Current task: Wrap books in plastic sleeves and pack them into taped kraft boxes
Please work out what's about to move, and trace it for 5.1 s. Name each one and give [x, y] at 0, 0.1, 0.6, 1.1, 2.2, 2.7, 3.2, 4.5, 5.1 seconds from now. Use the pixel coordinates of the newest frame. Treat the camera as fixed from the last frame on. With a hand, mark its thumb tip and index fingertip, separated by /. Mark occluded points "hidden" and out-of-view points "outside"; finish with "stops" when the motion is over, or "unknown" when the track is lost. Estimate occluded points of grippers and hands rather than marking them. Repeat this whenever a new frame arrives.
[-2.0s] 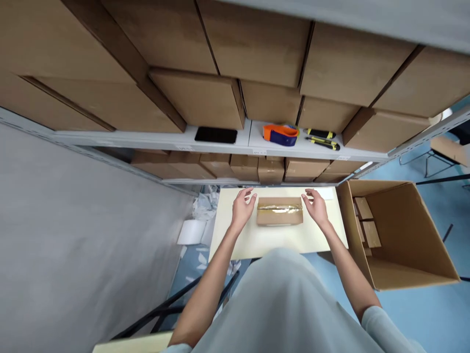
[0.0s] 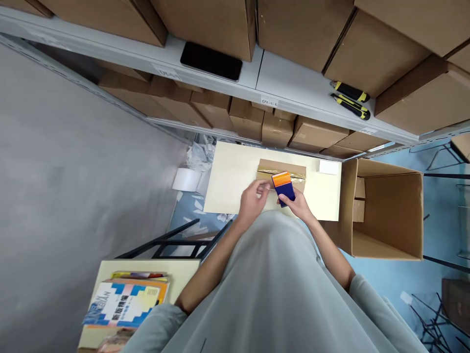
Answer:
orange and blue tape dispenser: [283, 187] [283, 190] [285, 196] [285, 198] [281, 197] [283, 173] [278, 170] [285, 178] [333, 184]
left hand: [269, 186]/[271, 184] [264, 181]/[266, 178] [276, 188]/[278, 189] [280, 189]/[279, 188] [264, 183]/[263, 186] [251, 168]/[251, 172] [250, 169]/[251, 172] [272, 188]/[264, 170] [276, 190]/[264, 169]
right hand: [279, 194]/[281, 194] [277, 199]/[280, 196] [280, 207]/[285, 200] [281, 211]/[285, 199] [280, 208]/[284, 203] [283, 181]/[293, 184] [274, 177]/[288, 178] [276, 188]/[287, 185] [331, 191]/[334, 191]

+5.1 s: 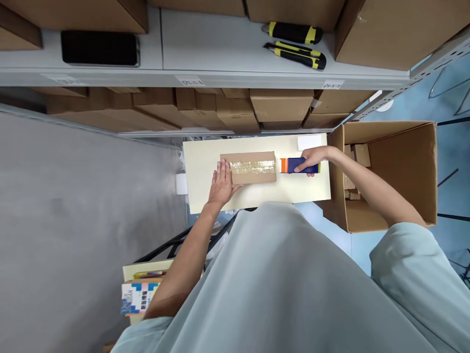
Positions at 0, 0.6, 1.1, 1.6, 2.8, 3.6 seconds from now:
orange and blue tape dispenser: [299, 166] [308, 165] [296, 169] [298, 172] [189, 31] [199, 36]
left hand: [245, 182]/[227, 162] [246, 181]/[228, 161] [246, 183]/[230, 163] [245, 184]/[231, 164] [203, 82]/[201, 49] [228, 171]/[219, 162]
right hand: [293, 176]/[304, 173] [304, 176]/[312, 172] [292, 176]/[298, 175] [290, 178]/[293, 175] [198, 50]/[202, 43] [270, 162]/[277, 150]

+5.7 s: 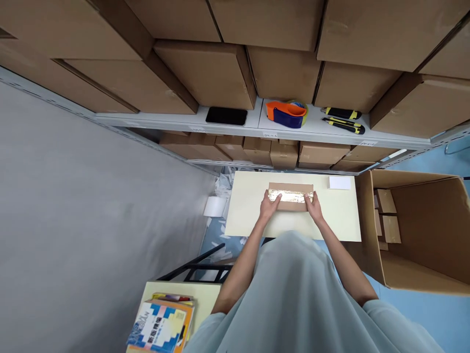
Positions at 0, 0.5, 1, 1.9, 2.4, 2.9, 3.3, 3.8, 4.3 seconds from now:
small kraft cardboard box: [291, 197] [291, 197] [290, 197] [293, 192] [291, 208] [296, 209] [296, 201] stops
left hand: [278, 194]/[269, 188] [276, 195]/[266, 189] [276, 198]/[270, 190] [273, 205]/[270, 191] [271, 196]/[270, 196] [278, 196]/[278, 198] [307, 187]/[306, 180] [334, 189]/[338, 184] [344, 186]/[347, 187]

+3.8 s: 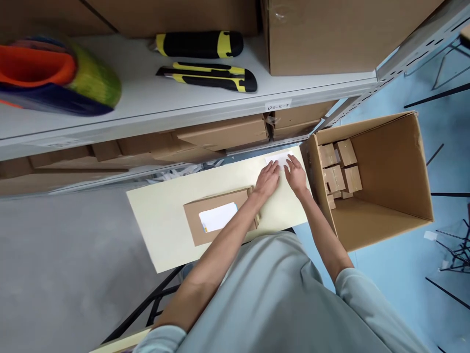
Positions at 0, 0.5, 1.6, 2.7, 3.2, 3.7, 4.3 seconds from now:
white adhesive label: [278, 159] [278, 159] [285, 160] [260, 164] [256, 166] [260, 165] [199, 205]
left hand: [277, 177]/[282, 167] [289, 168]/[294, 166] [287, 160]/[286, 162] [253, 172]/[252, 176] [246, 175]/[242, 182] unknown
right hand: [285, 166]/[283, 160] [299, 168]/[297, 163] [299, 171]/[295, 167] [275, 171]/[271, 168] stops

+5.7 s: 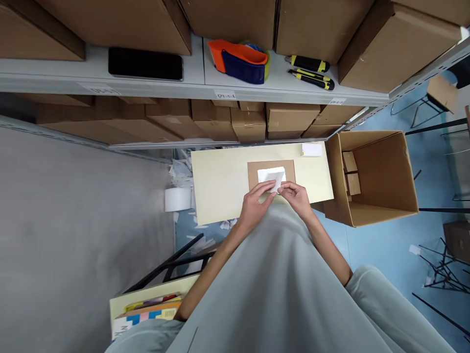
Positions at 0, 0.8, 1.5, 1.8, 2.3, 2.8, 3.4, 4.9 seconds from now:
white adhesive label: [272, 181] [278, 182] [276, 176] [257, 169] [191, 179] [170, 209] [165, 199] [273, 192]
label backing paper: hidden hidden [281, 185] [283, 170] [286, 155] [155, 154] hidden hidden
left hand: [274, 192]/[276, 185] [278, 189]/[279, 182] [265, 174]/[265, 178] [244, 173]/[244, 176] [182, 187]/[183, 191] [154, 217]/[167, 218] [169, 212]/[178, 210] [277, 193]/[272, 196]
right hand: [278, 189]/[278, 190] [278, 187]/[278, 190] [288, 180]/[288, 182] [297, 176]/[298, 178] [289, 158]/[290, 162] [155, 158]/[164, 156] [162, 167]/[173, 167] [288, 199]/[286, 202]

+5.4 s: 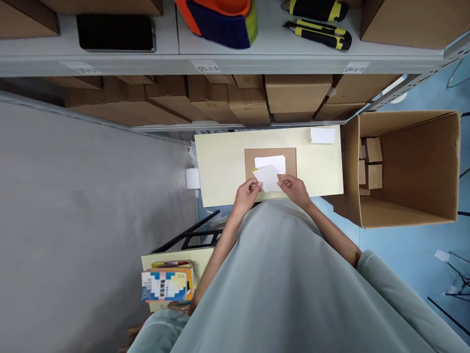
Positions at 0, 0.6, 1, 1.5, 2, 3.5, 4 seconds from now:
white adhesive label: [267, 178] [267, 173] [269, 171] [271, 169] [271, 168] stops
left hand: [263, 182]/[261, 186] [256, 169]/[261, 164] [261, 163]/[268, 161] [263, 160]/[270, 157] [264, 159]/[271, 156] [270, 171]/[269, 155] [262, 170]/[260, 155]
right hand: [277, 182]/[280, 186] [266, 185]/[265, 187] [264, 177]/[263, 185] [265, 172]/[264, 182] [263, 171]/[265, 180] [275, 171]/[274, 157] [281, 168]/[282, 154]

